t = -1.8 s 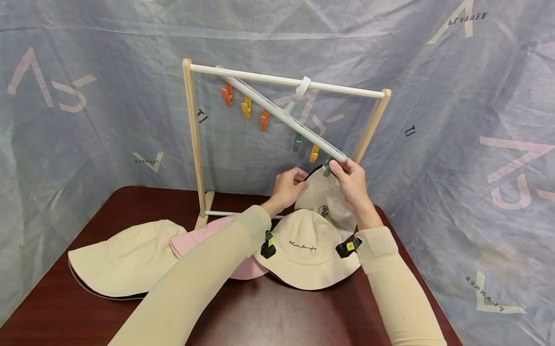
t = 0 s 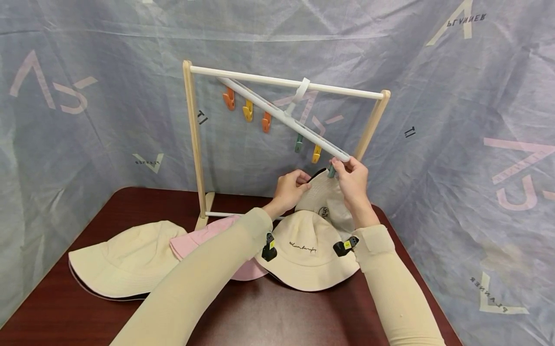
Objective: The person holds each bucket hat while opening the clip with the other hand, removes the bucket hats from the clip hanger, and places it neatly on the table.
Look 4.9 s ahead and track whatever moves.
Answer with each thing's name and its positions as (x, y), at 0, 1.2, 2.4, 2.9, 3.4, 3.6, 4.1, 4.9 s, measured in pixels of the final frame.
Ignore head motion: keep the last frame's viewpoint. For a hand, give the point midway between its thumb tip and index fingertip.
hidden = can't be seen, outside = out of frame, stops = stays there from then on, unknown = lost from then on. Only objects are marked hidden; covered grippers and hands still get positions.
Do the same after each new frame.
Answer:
right hand: (335, 158) (340, 154) (339, 149) (339, 149) (339, 148) (340, 147) (342, 151) (361, 174)

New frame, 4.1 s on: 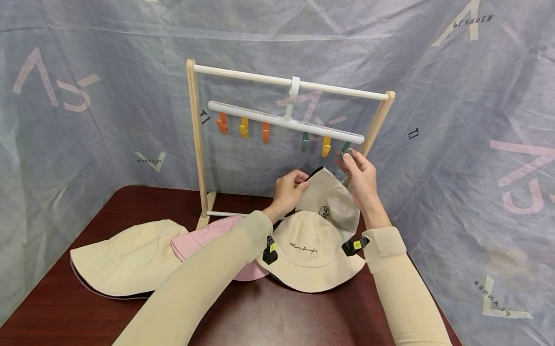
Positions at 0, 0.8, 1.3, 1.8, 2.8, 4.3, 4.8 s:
beige bucket hat with smiley logo: (328, 200) (327, 200) (327, 200) (327, 201) (327, 201) (332, 198) (341, 203)
right hand: (345, 151) (364, 175) (373, 197) (367, 214) (352, 232) (367, 212) (382, 206)

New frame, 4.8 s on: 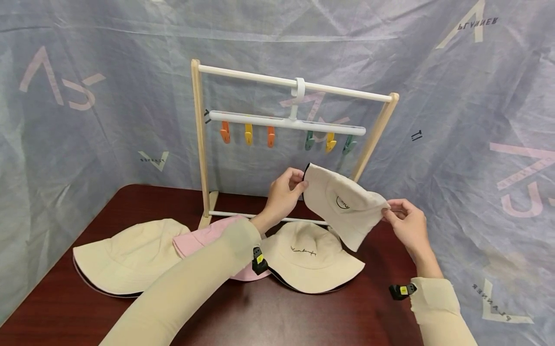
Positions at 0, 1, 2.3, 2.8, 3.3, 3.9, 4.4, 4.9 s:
beige bucket hat with smiley logo: (343, 204) (369, 228) (376, 244) (374, 247) (371, 251) stops
left hand: (308, 180) (322, 221) (338, 258) (341, 264) (341, 269) (341, 271) (338, 269) (330, 266)
right hand: (385, 208) (407, 207) (400, 219) (394, 221) (388, 225) (385, 228) (384, 229) (384, 221)

